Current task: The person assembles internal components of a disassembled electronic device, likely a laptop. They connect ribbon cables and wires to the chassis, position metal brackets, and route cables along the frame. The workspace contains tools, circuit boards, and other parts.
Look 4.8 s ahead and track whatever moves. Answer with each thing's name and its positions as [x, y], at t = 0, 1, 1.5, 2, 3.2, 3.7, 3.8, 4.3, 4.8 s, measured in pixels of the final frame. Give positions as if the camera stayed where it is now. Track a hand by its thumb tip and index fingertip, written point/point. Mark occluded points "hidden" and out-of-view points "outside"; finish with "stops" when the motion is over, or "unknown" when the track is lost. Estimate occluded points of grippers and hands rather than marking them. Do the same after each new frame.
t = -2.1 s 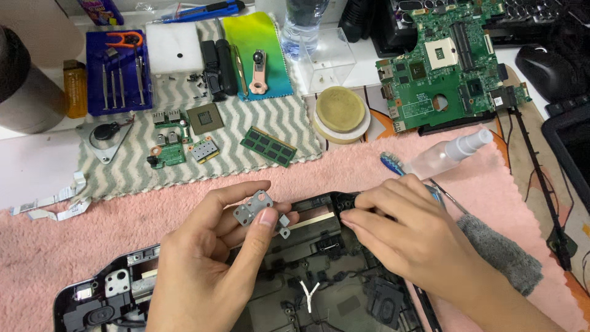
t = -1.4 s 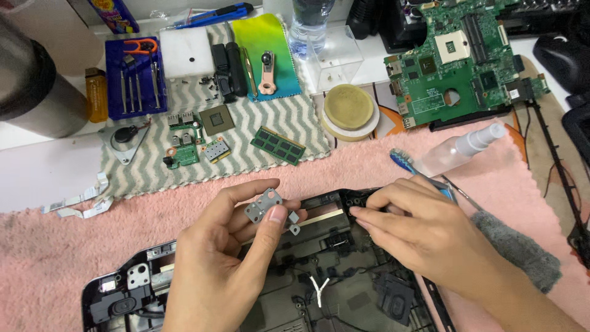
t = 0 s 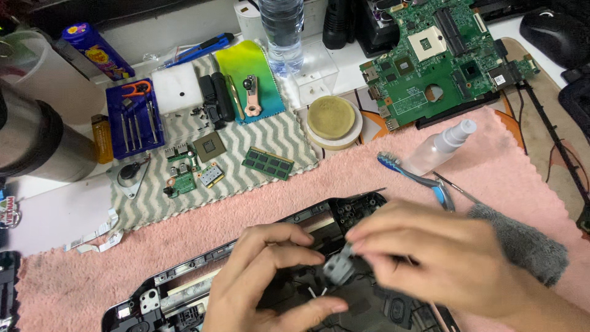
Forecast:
silver metal hinge bracket: [339, 267] [349, 216] [347, 217] [347, 214] [350, 211] [354, 209] [355, 209] [347, 222] [345, 232]
black laptop bottom chassis: [277, 295] [277, 295] [277, 295] [277, 295] [277, 295] [277, 295] [277, 295] [268, 313] [263, 319]
left hand: [346, 308]/[320, 257] [342, 294]/[334, 245] [349, 303]/[337, 246] [380, 313]/[353, 226] [366, 268]/[340, 218] [346, 232]/[338, 230] [344, 233]/[340, 230] [339, 242]/[343, 210] [338, 239]/[338, 216]
right hand: [362, 255]/[356, 251] [370, 207]/[367, 206] [369, 206]/[364, 209] [371, 209]/[361, 203] [393, 211]/[369, 205] [384, 202]/[367, 195] [385, 202]/[372, 195] [376, 215]/[356, 203] [367, 226]/[355, 219]

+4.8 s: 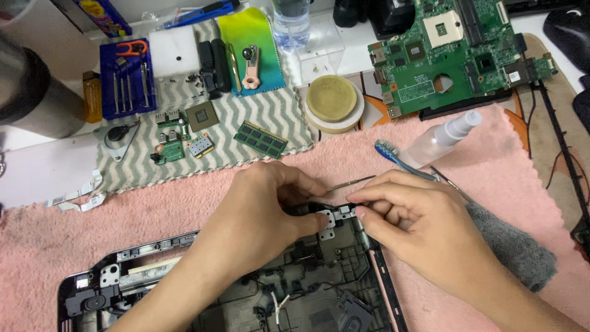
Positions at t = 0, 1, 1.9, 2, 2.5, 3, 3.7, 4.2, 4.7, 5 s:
small black speaker module: [353, 315] [353, 315] outside outside hidden hidden hidden hidden hidden hidden
black cable with forked white ends: [277, 307] [277, 307] [277, 307] [277, 307] [277, 313] [286, 295] [298, 272] [305, 280] [295, 277] [289, 275]
black laptop bottom chassis: [244, 295] [241, 326] stops
left hand: [328, 224]/[331, 200] [300, 208]/[299, 179] outside/[231, 325] outside/[238, 312] outside/[235, 278] [263, 331]/[236, 279] [262, 331]/[236, 281] [261, 330]/[235, 285] [273, 324]/[257, 278] [277, 321]/[256, 275]
right hand: [359, 213]/[347, 205] [345, 230]/[330, 223] [370, 329]/[344, 309] [359, 325]/[331, 319] outside/[261, 306] [276, 305]/[258, 296] [301, 280]/[266, 274] [318, 299]/[272, 274] [305, 311]/[270, 275] [298, 314]/[275, 281]

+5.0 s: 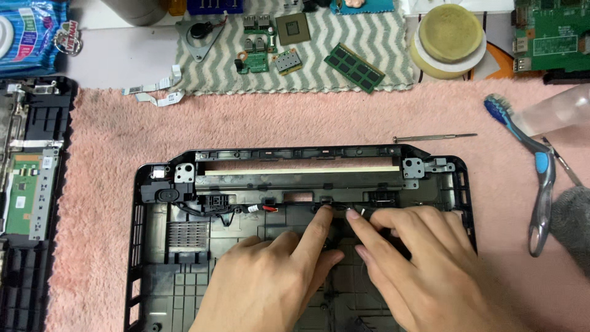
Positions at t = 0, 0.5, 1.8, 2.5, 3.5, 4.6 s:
small black speaker module: hidden hidden [424, 266] [417, 278] [434, 247] [421, 248]
black cable with forked white ends: [360, 212] [354, 209] [349, 223] [348, 214] [343, 220] [335, 222]
left hand: [337, 253]/[324, 206] [336, 251]/[325, 208] [334, 252]/[325, 207] [359, 259]/[350, 222] [385, 286]/[381, 250] [308, 274]/[326, 243]
right hand: [363, 251]/[350, 213] [363, 246]/[355, 211] [432, 276]/[425, 243] [416, 305]/[391, 263] [441, 265]/[395, 214] [422, 270]/[380, 203]

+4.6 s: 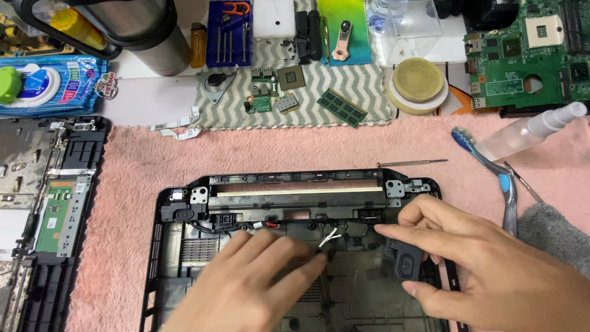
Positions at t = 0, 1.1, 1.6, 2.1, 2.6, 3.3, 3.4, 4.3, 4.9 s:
small black speaker module: [404, 261] [398, 246] [408, 263] [416, 272] [406, 249] [416, 237] [415, 236] stops
left hand: [306, 284]/[321, 256] [361, 327]/[342, 242] [330, 262]/[345, 241] [330, 265]/[345, 240] [340, 261]/[362, 235] [356, 260]/[363, 245] [358, 257]/[363, 244] [343, 270]/[357, 234] [325, 250]/[318, 249]
right hand: [408, 284]/[370, 224] [400, 269]/[369, 214] [414, 288]/[375, 234] [422, 292]/[376, 243] [407, 273]/[376, 228] [428, 254]/[400, 234] [429, 256]/[398, 236] [424, 254]/[393, 230] [410, 255]/[395, 229]

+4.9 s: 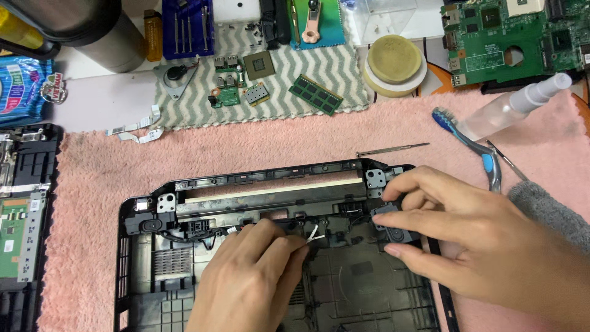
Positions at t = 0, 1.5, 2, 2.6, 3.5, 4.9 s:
small black speaker module: [393, 229] [388, 213] [380, 216] [382, 214] [387, 209] [390, 200]
left hand: [305, 249]/[298, 249] [360, 259]/[355, 223] [361, 251]/[360, 222] [355, 248]/[361, 220] [359, 255]/[363, 216] [360, 247]/[373, 209]
right hand: [393, 248]/[377, 222] [401, 215]/[377, 201] [401, 217]/[382, 212] [399, 218]/[380, 213] [397, 215]/[377, 199] [402, 206]/[407, 207]

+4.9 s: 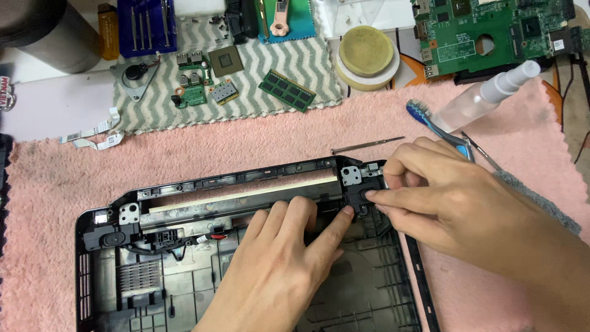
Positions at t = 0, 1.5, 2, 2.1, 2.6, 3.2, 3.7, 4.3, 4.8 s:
left hand: [336, 246]/[348, 206] [219, 269]/[217, 260] [224, 274]/[222, 260] [226, 275]/[223, 260] [249, 291]/[247, 270] [268, 272]/[261, 268] [279, 253]/[266, 257] [278, 247]/[262, 260] [277, 254]/[265, 261]
right hand: [377, 201]/[382, 203] [367, 215]/[386, 230] [374, 215]/[373, 221] [376, 219]/[397, 226] [340, 250]/[327, 236] [325, 260]/[295, 243] [337, 247]/[290, 236] [323, 254]/[292, 236] [339, 245]/[290, 232]

